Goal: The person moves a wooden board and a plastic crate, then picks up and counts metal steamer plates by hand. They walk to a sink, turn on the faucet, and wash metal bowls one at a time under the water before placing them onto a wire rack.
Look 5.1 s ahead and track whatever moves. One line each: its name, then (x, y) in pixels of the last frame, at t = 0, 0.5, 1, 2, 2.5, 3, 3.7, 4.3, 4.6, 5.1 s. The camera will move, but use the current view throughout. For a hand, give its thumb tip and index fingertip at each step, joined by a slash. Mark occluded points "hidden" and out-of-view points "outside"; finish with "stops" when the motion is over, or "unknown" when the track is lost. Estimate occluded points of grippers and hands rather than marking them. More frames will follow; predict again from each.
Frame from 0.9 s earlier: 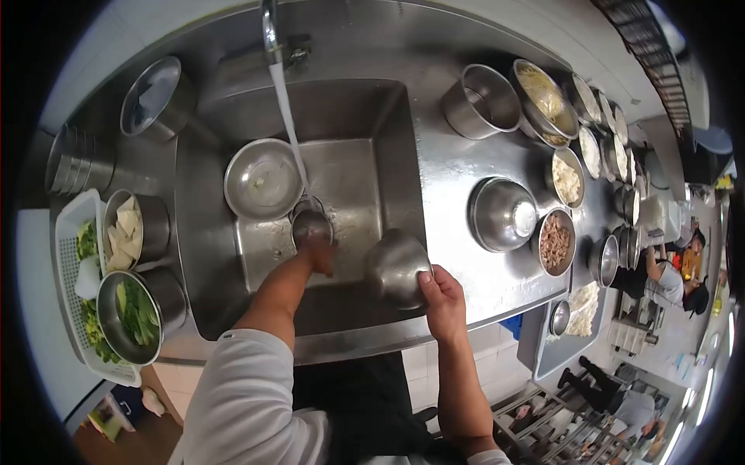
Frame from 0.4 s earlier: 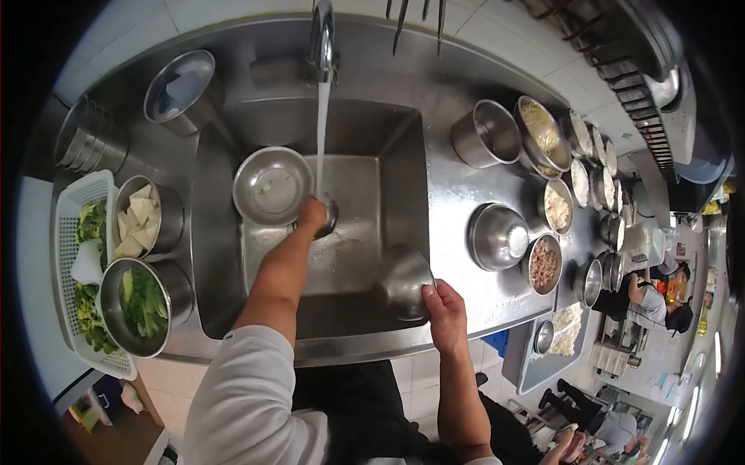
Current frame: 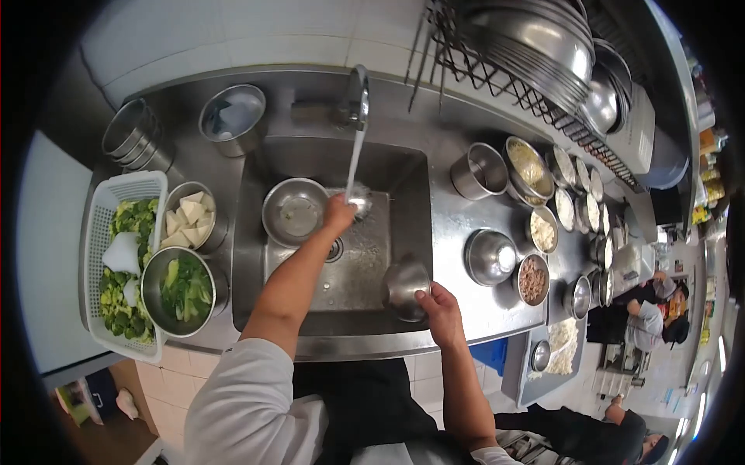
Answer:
small steel bowl: (407, 289) (390, 276) (371, 238) (640, 96) (667, 126) (684, 139) (681, 138) (648, 95) (629, 79) (617, 70)
small steel bowl: (356, 202) (371, 196) (367, 240) (624, 88) (653, 117) (667, 124) (664, 123) (632, 87) (615, 73) hidden
left hand: (353, 204)/(351, 205) (352, 190)/(355, 184) (340, 216)/(347, 217) (632, 144)/(654, 101) (644, 97)/(672, 85) (653, 85)/(658, 75) (634, 110)/(619, 63) (625, 105)/(610, 60) (623, 111)/(616, 72) (626, 148)/(624, 122)
right hand: (420, 289)/(412, 289) (408, 281)/(403, 279) (402, 225)/(391, 226) (649, 124)/(647, 108) (662, 147)/(657, 128) (665, 148)/(684, 139) (666, 149)/(691, 143) (640, 118)/(663, 98) (627, 106)/(636, 73) (563, 206)/(563, 198)

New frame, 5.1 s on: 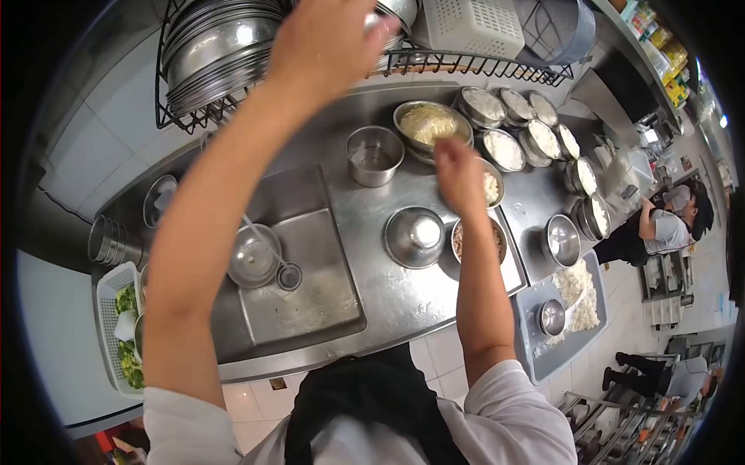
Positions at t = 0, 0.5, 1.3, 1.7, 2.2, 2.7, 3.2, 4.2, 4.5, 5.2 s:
large steel mixing bowl: (414, 236) (362, 271) (298, 27) (286, 104) (198, 76) (229, 49) stops
stack of shallow steel dishes: (221, 49) (221, 49) (221, 49) (230, 16) (216, 4) outside (233, 8) stops
left hand: (391, 32)/(376, 9) (331, 253)/(344, 259) (178, 104)/(168, 71) (198, 51)/outside (185, 28)/outside (172, 48)/outside (168, 169)/(154, 148) (244, 194)/(243, 193) (239, 195)/(241, 185) (263, 160)/(272, 162)
right hand: (434, 148)/(436, 138) (370, 248)/(380, 237) (362, 59)/outside (337, 109)/(370, 26) (257, 41)/(231, 7) (260, 22)/outside (318, 187)/(313, 155) (236, 200)/(243, 189) (246, 183)/(246, 182) (295, 310)/(298, 302)

